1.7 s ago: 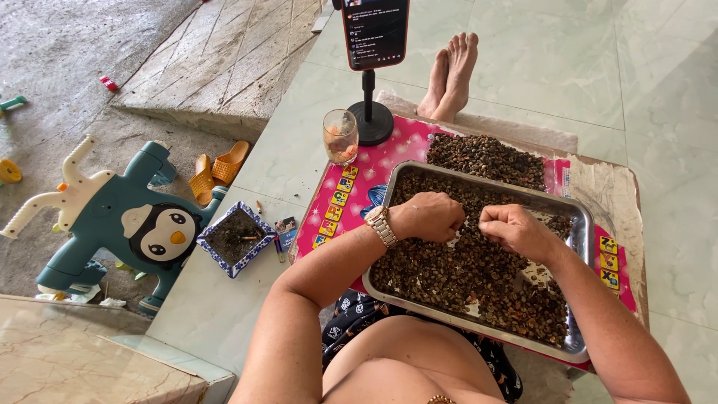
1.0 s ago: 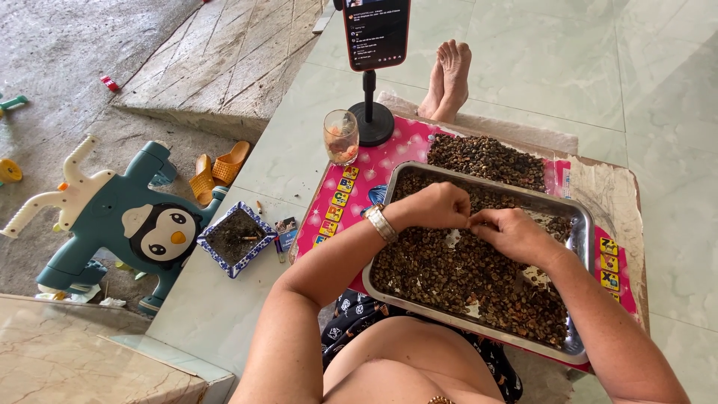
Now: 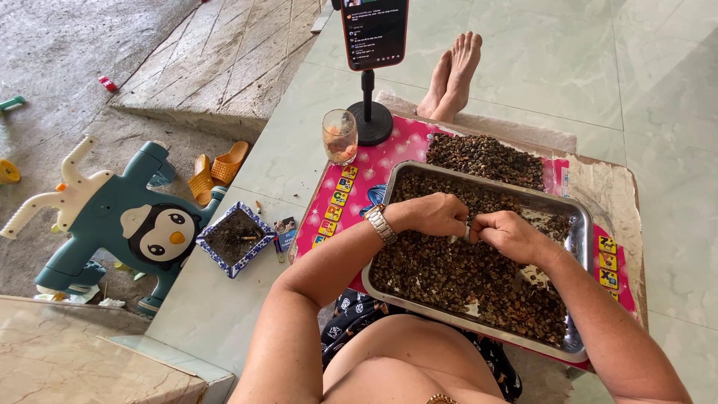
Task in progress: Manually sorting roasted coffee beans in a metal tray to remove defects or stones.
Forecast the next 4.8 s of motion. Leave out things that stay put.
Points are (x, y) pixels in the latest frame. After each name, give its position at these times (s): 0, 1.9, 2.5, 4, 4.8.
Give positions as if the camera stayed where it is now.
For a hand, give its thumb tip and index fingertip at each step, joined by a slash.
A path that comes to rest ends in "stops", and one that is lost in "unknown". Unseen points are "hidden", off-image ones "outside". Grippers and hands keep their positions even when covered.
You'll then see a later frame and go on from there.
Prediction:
roasted coffee beans: (464, 267) (466, 251) (469, 261) (468, 248) (465, 259)
left hand: (463, 229)/(450, 231) (457, 223)/(451, 209) (465, 199)/(458, 189) (424, 259)/(423, 224) (465, 218)/(467, 225)
right hand: (489, 236)/(476, 247) (618, 338)/(590, 288) (484, 234)/(482, 204) (467, 246)/(468, 224) (478, 229)/(470, 228)

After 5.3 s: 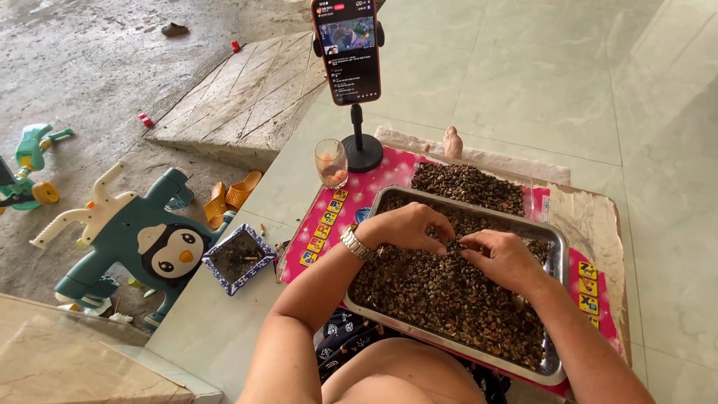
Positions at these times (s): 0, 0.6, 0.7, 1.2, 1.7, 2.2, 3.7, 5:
roasted coffee beans: (451, 285) (447, 278) (447, 277) (456, 278) stops
left hand: (442, 254)/(450, 239) (427, 243)/(441, 231) (426, 240)/(439, 228) (428, 243)/(439, 232) (432, 267)/(441, 258) (458, 218)/(455, 227) (451, 252)/(447, 247) (451, 236)/(448, 241)
right hand: (464, 252)/(461, 242) (467, 252)/(462, 245) (467, 252)/(464, 246) (464, 257)/(468, 245) (461, 273)/(463, 261) (478, 237)/(476, 240) (487, 237)/(479, 236) (467, 271)/(464, 265)

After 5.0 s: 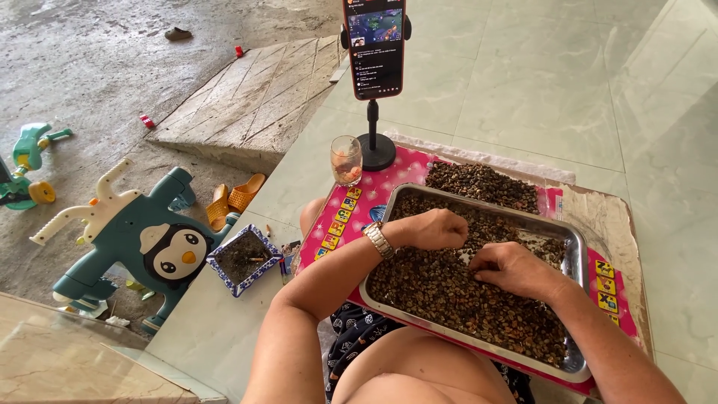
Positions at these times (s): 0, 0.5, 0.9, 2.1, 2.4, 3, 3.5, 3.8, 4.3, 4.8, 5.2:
left hand: (462, 240)/(458, 246) (456, 273)/(465, 261) (462, 242)/(464, 245) (463, 252)/(456, 245) (466, 230)/(443, 238) (457, 264)/(455, 257) (453, 237)/(455, 238) (457, 277)/(462, 264) (465, 250)/(464, 252) (460, 273)/(468, 261) (461, 273)/(457, 264)
right hand: (478, 276)/(475, 270) (482, 263)/(479, 260) (493, 257)/(486, 256) (480, 276)/(487, 276) (505, 231)/(508, 241) (476, 280)/(478, 274) (502, 238)/(496, 240) (478, 269)/(475, 259) (479, 265)/(480, 267) (484, 256)/(482, 252) (476, 287)/(478, 285)

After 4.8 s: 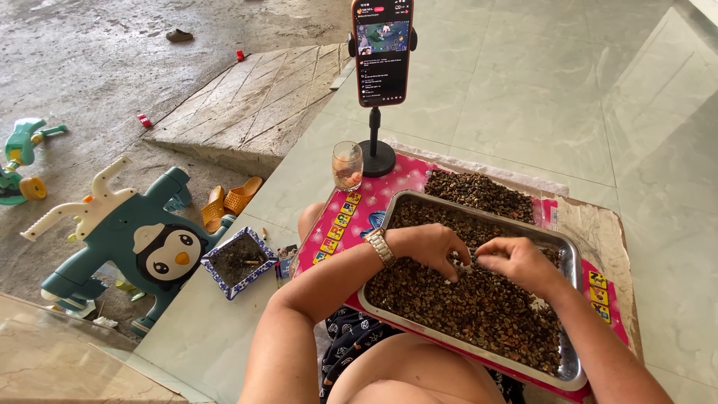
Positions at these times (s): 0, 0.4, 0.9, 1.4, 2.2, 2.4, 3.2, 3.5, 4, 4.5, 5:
left hand: (456, 279)/(464, 267) (457, 279)/(453, 271) (460, 255)/(446, 255) (451, 287)/(453, 279) (461, 251)/(457, 250) (457, 255)/(459, 246) (455, 257)/(451, 254) (459, 252)/(452, 248) (453, 288)/(459, 275) (461, 252)/(452, 253) (457, 254)/(451, 254)
right hand: (480, 263)/(478, 258) (472, 293)/(474, 291) (499, 246)/(501, 254) (488, 252)/(484, 259) (498, 250)/(499, 255) (505, 242)/(497, 245) (470, 284)/(474, 286) (487, 246)/(495, 260) (489, 244)/(501, 266) (482, 258)/(481, 255) (472, 295)/(475, 290)

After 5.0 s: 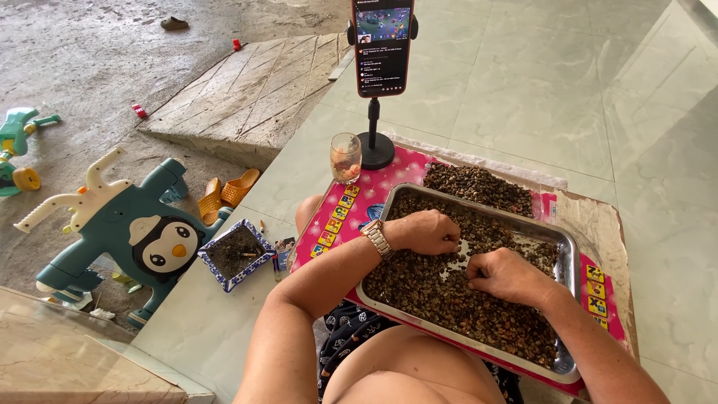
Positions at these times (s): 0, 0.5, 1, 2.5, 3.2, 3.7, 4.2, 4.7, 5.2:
left hand: (455, 249)/(449, 248) (454, 273)/(456, 259) (455, 261)/(447, 258) (463, 269)/(466, 254) (455, 261)/(444, 258) (454, 261)/(444, 257) (464, 244)/(455, 244) stops
right hand: (469, 289)/(473, 285) (467, 288)/(470, 284) (481, 247)/(485, 259) (483, 247)/(485, 255) (475, 272)/(476, 263) (466, 281)/(474, 277) (472, 289)/(476, 282) (477, 289)/(479, 289) (492, 257)/(492, 259)

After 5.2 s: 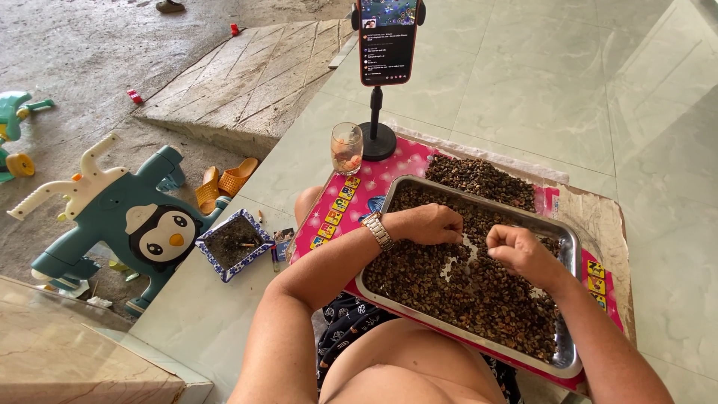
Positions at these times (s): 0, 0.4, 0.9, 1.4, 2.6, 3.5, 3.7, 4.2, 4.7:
left hand: (461, 240)/(451, 239) (461, 243)/(462, 239) (453, 271)/(457, 255) (449, 262)/(445, 258) (455, 276)/(461, 260) (449, 253)/(442, 253) (449, 254)/(441, 254) (455, 249)/(450, 251) (454, 250)/(454, 252)
right hand: (492, 252)/(492, 253) (520, 235)/(510, 231) (469, 284)/(465, 264) (469, 279)/(472, 272) (493, 236)/(489, 243) (475, 279)/(476, 278) (477, 277)/(477, 277) (497, 244)/(495, 245) (510, 241)/(498, 237)

